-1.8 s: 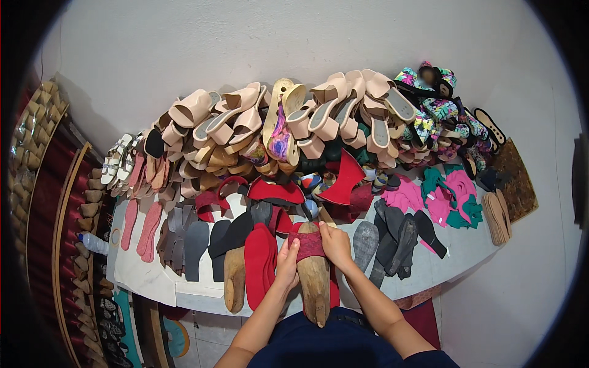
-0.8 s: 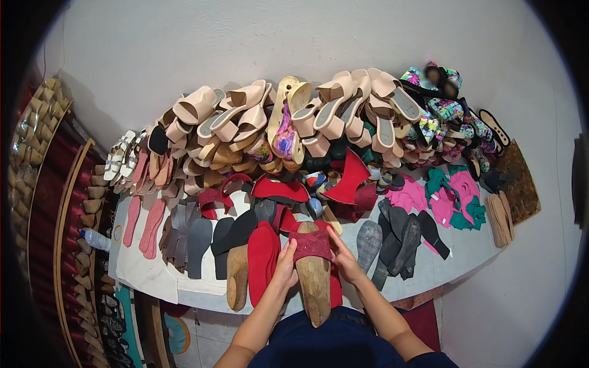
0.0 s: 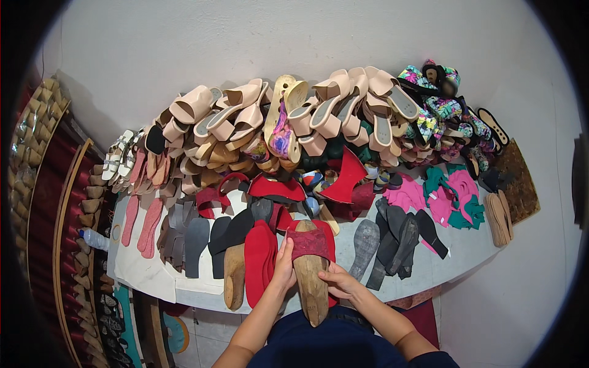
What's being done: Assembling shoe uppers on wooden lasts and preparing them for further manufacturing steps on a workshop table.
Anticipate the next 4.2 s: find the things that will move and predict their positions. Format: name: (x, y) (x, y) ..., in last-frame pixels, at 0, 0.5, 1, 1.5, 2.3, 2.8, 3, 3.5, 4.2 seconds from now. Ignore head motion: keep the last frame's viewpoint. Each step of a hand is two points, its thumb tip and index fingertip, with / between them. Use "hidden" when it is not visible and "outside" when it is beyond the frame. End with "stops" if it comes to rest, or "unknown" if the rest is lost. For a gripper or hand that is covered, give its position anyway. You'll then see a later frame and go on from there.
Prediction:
wooden shoe last: (311, 273) (312, 273) (303, 272) (299, 271) (347, 264) (364, 266) stops
red sandal with maroon strap: (309, 248) (309, 247) (299, 246) (286, 246) (281, 245) (301, 244) (301, 240) (293, 237) (324, 254)
left hand: (289, 239)/(299, 233) (287, 238)/(300, 232) (271, 229)/(307, 228) (258, 231)/(286, 226) (240, 216)/(272, 207) (262, 214)/(295, 204) (261, 213)/(290, 207) (283, 248)/(317, 244) (311, 260)/(332, 261)
right hand: (319, 274)/(309, 257) (319, 272)/(310, 261) (315, 266)/(307, 258) (308, 293)/(311, 255) (350, 279)/(355, 252) (315, 271)/(312, 256) (313, 271)/(314, 252) (309, 286)/(314, 253) (316, 200)/(320, 186)

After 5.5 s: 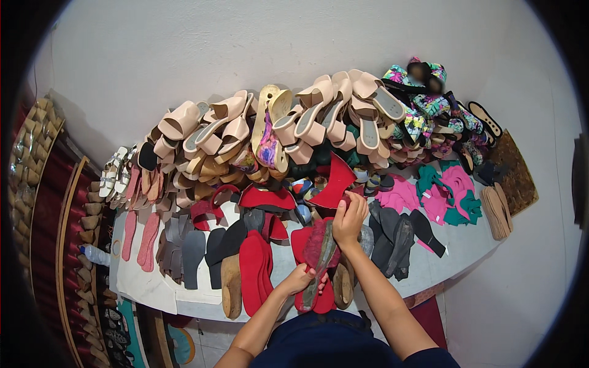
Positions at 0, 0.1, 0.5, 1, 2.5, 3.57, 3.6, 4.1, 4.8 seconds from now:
red sandal with maroon strap: (318, 259) (320, 258) (313, 252) (305, 249) (319, 244) (314, 245) (315, 245) (312, 243) (307, 246)
black rubber outsole: (400, 246) (400, 246) (400, 246) (400, 246) (391, 239) (391, 237) (390, 237) (338, 246) (314, 239)
left hand: (310, 270)/(325, 278) (308, 262)/(326, 276) (295, 250)/(325, 257) (280, 245)/(316, 251) (290, 243)/(329, 247) (287, 245)/(325, 248) (287, 245)/(325, 248) (286, 245)/(323, 244) (288, 248)/(311, 241)
right hand: (342, 201)/(348, 192) (348, 197)/(351, 189) (326, 221)/(331, 212) (380, 229)/(385, 218) (383, 242)/(385, 230) (380, 248)/(398, 230) (381, 248)/(400, 230) (330, 258)/(342, 233) (307, 256)/(310, 230)

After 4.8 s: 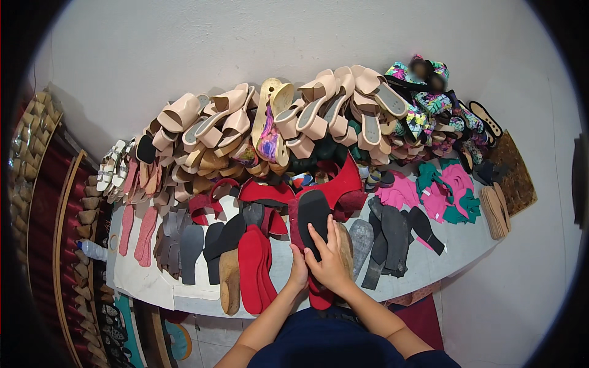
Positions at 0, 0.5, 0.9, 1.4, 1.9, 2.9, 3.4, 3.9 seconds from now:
red sandal with maroon strap: (306, 241) (302, 238) (318, 245) (319, 245) (316, 244) (314, 240) (313, 239) (316, 250)
black rubber outsole: (315, 235) (310, 234) (325, 242) (327, 243) (323, 242) (321, 238) (319, 237) (318, 251)
left hand: (288, 243)/(310, 236) (308, 247)/(315, 242) (325, 257)/(334, 256) (327, 258)/(335, 256) (329, 261)/(332, 254) (324, 258)/(328, 252) (326, 255)/(327, 253) (328, 259)/(331, 256)
right hand: (307, 251)/(311, 225) (314, 248)/(306, 226) (328, 193)/(328, 184) (321, 185)/(329, 196) (318, 180)/(325, 191) (317, 174)/(323, 195) (317, 172)/(325, 190) (296, 210)/(303, 203)

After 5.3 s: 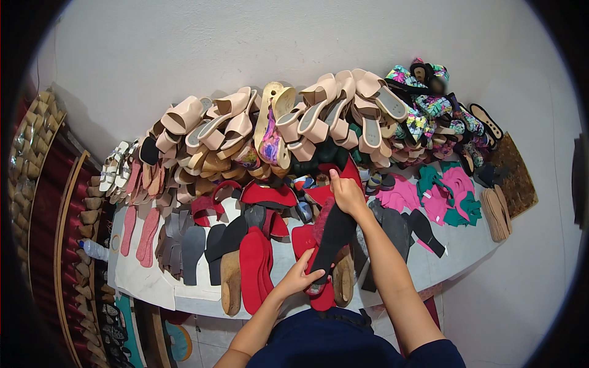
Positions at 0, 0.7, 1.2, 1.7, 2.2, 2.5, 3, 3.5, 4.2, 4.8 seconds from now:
red sandal with maroon strap: (324, 242) (322, 242) (320, 245) (305, 249) (294, 240) (292, 237) (299, 232) (297, 230) (282, 224) (282, 226)
black rubber outsole: (331, 240) (329, 240) (324, 240) (306, 241) (293, 233) (292, 231) (299, 226) (297, 224) (287, 220) (284, 219)
blue and yellow patterned heel block: (375, 180) (375, 180) (375, 180) (376, 181) (377, 181) (378, 194) (343, 220) (334, 231) (315, 259) (318, 256)
left hand: (325, 272)/(324, 251) (321, 270)/(320, 248) (305, 256)/(327, 252) (286, 249)/(314, 252) (269, 245)/(303, 247) (270, 240)/(302, 243) (282, 241)/(310, 241) (282, 238)/(307, 236) (279, 233)/(296, 231) (279, 232)/(293, 230)
right hand: (333, 172)/(334, 195) (333, 182)/(334, 188) (337, 171)/(331, 190) (372, 180)/(374, 175) (371, 188)/(384, 177) (371, 205)/(386, 194) (358, 223)/(353, 212) (347, 235)/(336, 222) (315, 271)/(317, 247) (322, 263)/(320, 245)

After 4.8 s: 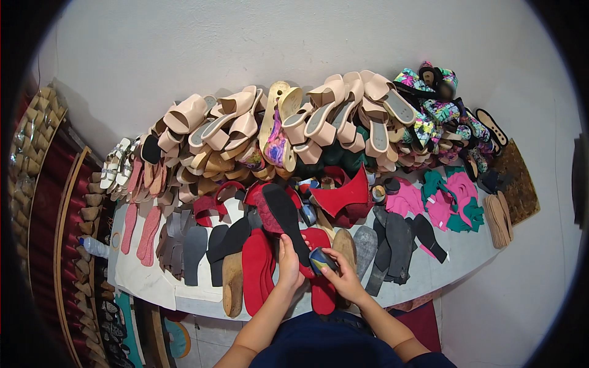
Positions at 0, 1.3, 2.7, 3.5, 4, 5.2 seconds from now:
red sandal with maroon strap: (285, 230) (284, 231) (398, 273) (418, 251) (419, 254) (417, 256)
blue and yellow patterned heel block: (322, 262) (319, 261) hidden (419, 287) (422, 291) hidden
left hand: (282, 236)/(296, 233) (293, 251)/(277, 237) (391, 303)/(388, 279) (418, 277)/(412, 263) (414, 284)/(411, 283) (420, 296)/(412, 280)
right hand: (325, 269)/(324, 250) (310, 271)/(320, 249) (387, 316)/(391, 302) (423, 279)/(422, 271) (423, 280)/(421, 279) (417, 267)/(415, 266)

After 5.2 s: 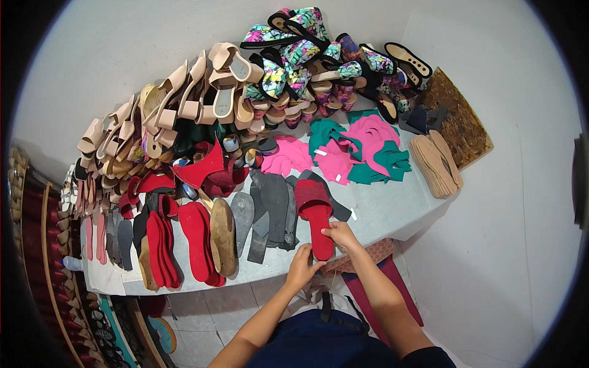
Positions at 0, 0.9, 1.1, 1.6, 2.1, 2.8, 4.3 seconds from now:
left hand: (325, 263)/(312, 245) (323, 261)/(314, 244) (322, 262)/(314, 245) (324, 261)/(315, 245) (323, 262)/(315, 245) (313, 251)/(314, 242) (303, 221)/(298, 218)
right hand: (321, 230)/(321, 228) (322, 231)/(320, 230) (323, 232)/(322, 229) (322, 231)/(321, 227) (325, 232)/(323, 228) (317, 226)/(322, 211) (326, 218)/(331, 216)

